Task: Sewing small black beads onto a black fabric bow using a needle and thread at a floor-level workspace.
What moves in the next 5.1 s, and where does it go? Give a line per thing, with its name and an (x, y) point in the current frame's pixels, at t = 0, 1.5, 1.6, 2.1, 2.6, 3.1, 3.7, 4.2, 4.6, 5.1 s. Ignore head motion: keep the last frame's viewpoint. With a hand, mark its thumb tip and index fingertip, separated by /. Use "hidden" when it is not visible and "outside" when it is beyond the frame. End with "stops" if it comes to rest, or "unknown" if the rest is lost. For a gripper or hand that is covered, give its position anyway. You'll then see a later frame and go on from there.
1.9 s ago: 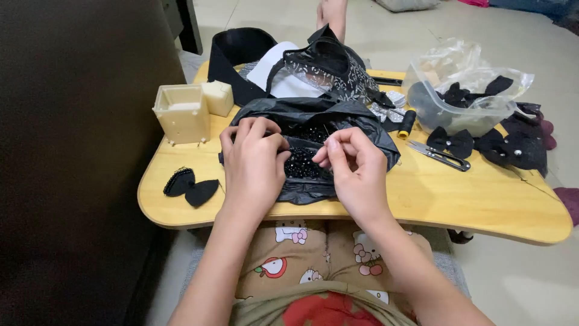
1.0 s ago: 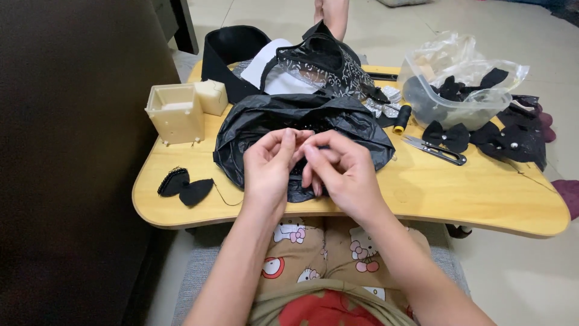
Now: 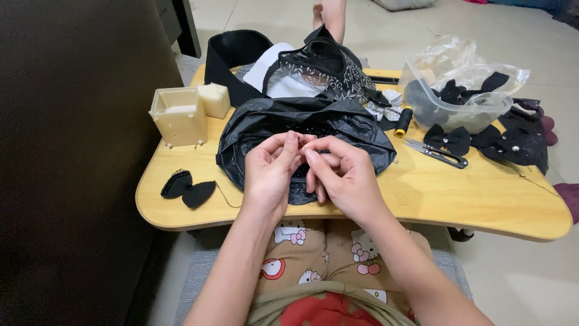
sewing needle with black thread: (302, 147) (318, 137) (317, 139) (308, 144) (337, 131) (341, 131) (339, 130) (340, 130) (302, 153) (301, 156)
left hand: (294, 130)/(304, 133) (266, 171)/(273, 155) (265, 173)/(273, 156) (274, 177)/(281, 170) (268, 178)/(271, 149) (278, 177)/(279, 166) (287, 167)/(285, 168) (278, 142)/(277, 147) (284, 140)/(274, 132) (288, 139)/(281, 130)
right hand: (312, 155)/(301, 154) (326, 143)/(319, 152) (324, 145)/(317, 154) (315, 150)/(311, 160) (336, 140)/(332, 146) (343, 138)/(336, 144) (342, 139)/(335, 145) (341, 138)/(333, 146) (309, 161)/(304, 163) (308, 164)/(301, 163)

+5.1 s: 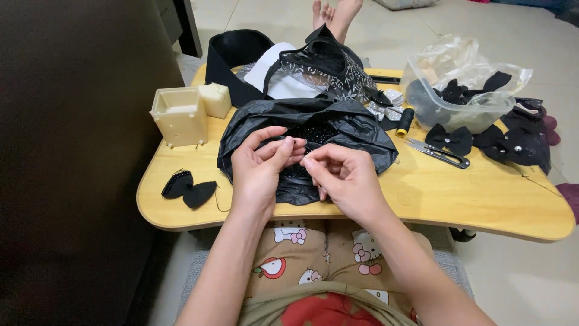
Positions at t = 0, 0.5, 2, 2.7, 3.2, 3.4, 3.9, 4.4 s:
sewing needle with black thread: (302, 155) (302, 155) (306, 149) (310, 150) stops
left hand: (290, 139)/(282, 129) (290, 141)/(282, 130) (278, 134)/(280, 127) (262, 163)/(255, 145) (257, 168)/(255, 147) (256, 168)/(256, 148) (280, 144)/(279, 146) (274, 141)/(274, 135)
right hand: (310, 163)/(302, 162) (310, 164)/(303, 163) (311, 159)/(305, 160) (314, 155)/(310, 148) (315, 154)/(312, 152) stops

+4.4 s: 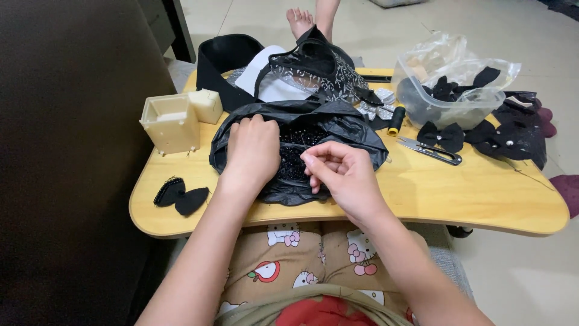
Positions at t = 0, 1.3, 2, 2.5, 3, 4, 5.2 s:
black fabric bow with beaded edge: (181, 197) (181, 197) (181, 197) (181, 197) (181, 197) hidden (331, 182)
sewing needle with black thread: (303, 152) (297, 156) (298, 156) (302, 153) (316, 150) (397, 106) (338, 153)
left hand: (266, 144)/(266, 138) (291, 138)/(280, 134) (291, 140)/(283, 136) (299, 143)/(288, 138) (318, 163)/(300, 142) (293, 170)/(293, 149) (328, 176)/(326, 177)
right hand: (308, 159)/(304, 156) (303, 165)/(299, 160) (304, 166)/(298, 161) (306, 161)/(304, 156) (326, 147)/(321, 143) (402, 118)/(401, 104) (348, 154)/(343, 164)

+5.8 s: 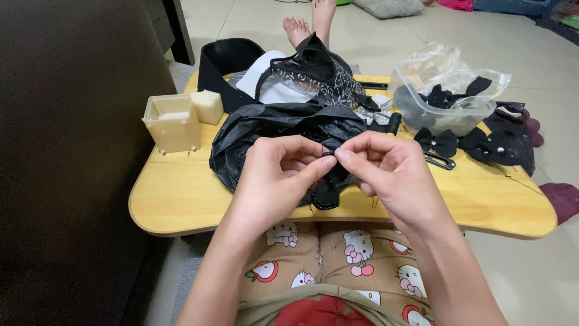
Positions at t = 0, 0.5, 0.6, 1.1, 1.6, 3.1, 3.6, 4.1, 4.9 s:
black fabric bow with beaded edge: (327, 183) (326, 183) (326, 183) (327, 183) (298, 171) (271, 157) (287, 167) stops
sewing needle with black thread: (335, 154) (336, 155) (337, 155) (337, 155) (361, 149) (345, 142) (312, 145) stops
left hand: (329, 164)/(326, 161) (326, 161)/(329, 161) (330, 163)/(329, 163) (331, 162)/(330, 164) (292, 150)/(292, 149) (260, 137)/(261, 129) (294, 146)/(295, 139) stops
right hand: (344, 157)/(340, 158) (345, 162)/(340, 159) (345, 162)/(340, 162) (345, 162)/(342, 161) (368, 152)/(360, 165) (359, 139)/(347, 139) (323, 159)/(318, 170) stops

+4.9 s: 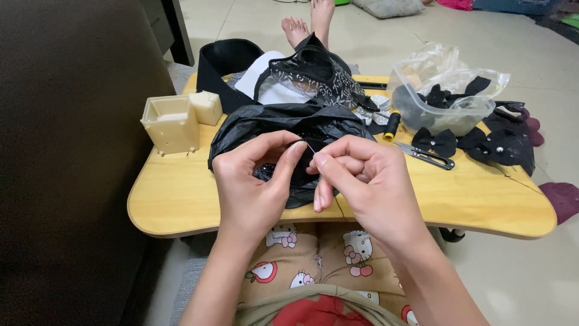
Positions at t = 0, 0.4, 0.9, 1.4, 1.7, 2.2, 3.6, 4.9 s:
black fabric bow with beaded edge: (288, 170) (288, 171) (288, 171) (299, 177) (318, 180) (291, 185) (262, 163) (306, 185)
sewing needle with black thread: (311, 149) (311, 150) (312, 149) (315, 138) (333, 168) (438, 115) (403, 128) (326, 163)
left hand: (298, 148)/(297, 141) (298, 150)/(297, 141) (300, 150)/(298, 142) (315, 158)/(318, 152) (325, 172)/(330, 157) (283, 162)/(288, 153) (260, 140)/(271, 139) (311, 172)/(317, 167)
right hand: (321, 162)/(316, 172) (321, 163)/(316, 172) (321, 162)/(316, 172) (329, 149)/(334, 147) (332, 154)/(323, 154) (443, 115)/(431, 123) (404, 136)/(396, 145) (334, 163)/(333, 162)

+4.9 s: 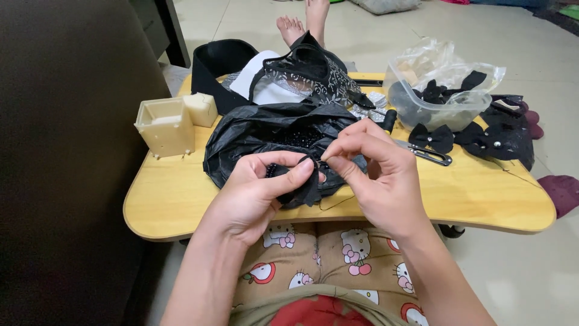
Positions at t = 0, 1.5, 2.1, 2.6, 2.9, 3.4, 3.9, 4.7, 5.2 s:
black fabric bow with beaded edge: (300, 183) (300, 183) (301, 181) (264, 183) (224, 185) (240, 182) (279, 194) (283, 203) (284, 203)
sewing needle with black thread: (319, 160) (319, 163) (313, 155) (391, 119) (440, 109) (384, 132) (302, 170) (309, 178) (310, 179)
left hand: (305, 171)/(311, 165) (307, 173)/(313, 166) (303, 168)/(306, 162) (279, 172)/(278, 169) (236, 176)/(240, 176) (238, 166)/(244, 164) (284, 180)/(285, 181) (292, 188)/(298, 191) (292, 189)/(298, 189)
right hand: (328, 161)/(327, 160) (327, 163)/(326, 160) (319, 167)/(318, 147) (406, 118)/(398, 117) (453, 109)/(442, 113) (392, 133)/(382, 134) (315, 165)/(312, 165) (319, 171)/(316, 171) (319, 171)/(316, 172)

